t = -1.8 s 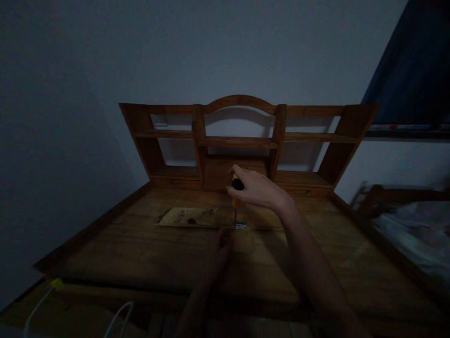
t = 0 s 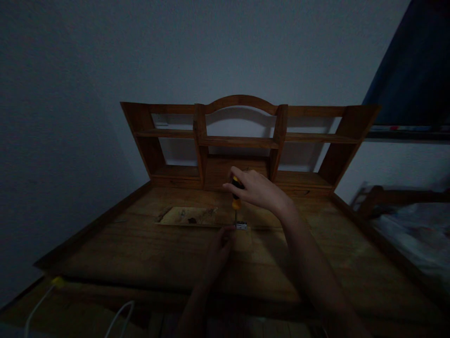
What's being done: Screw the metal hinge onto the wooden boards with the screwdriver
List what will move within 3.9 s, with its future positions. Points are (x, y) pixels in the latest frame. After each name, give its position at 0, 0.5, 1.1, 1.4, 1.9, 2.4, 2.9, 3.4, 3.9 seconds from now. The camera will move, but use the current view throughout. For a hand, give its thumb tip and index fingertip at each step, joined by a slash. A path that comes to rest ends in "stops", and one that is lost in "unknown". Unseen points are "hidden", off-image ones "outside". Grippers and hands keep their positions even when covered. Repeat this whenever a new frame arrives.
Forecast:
yellow and black screwdriver: (236, 196) (236, 196) (237, 196) (238, 192) (248, 179) (255, 173) stops
right hand: (228, 187)/(230, 181) (231, 191)/(228, 180) (231, 189)/(229, 179) (233, 185)/(232, 176) (244, 167)/(247, 162) (252, 160)/(255, 154) stops

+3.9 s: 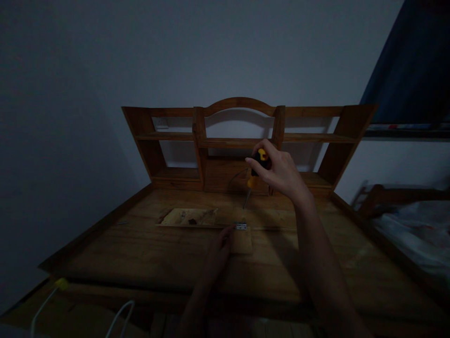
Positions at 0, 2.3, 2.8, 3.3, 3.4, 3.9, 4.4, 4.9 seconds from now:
yellow and black screwdriver: (254, 174) (269, 171) (272, 173) (271, 173) (271, 173) (271, 187) (265, 198) (260, 199)
right hand: (250, 160)/(254, 154) (265, 155)/(272, 149) (267, 157)/(272, 153) (267, 157)/(272, 154) (266, 158)/(272, 155) (264, 174)/(270, 172) (260, 193)/(261, 190) (259, 193)/(259, 190)

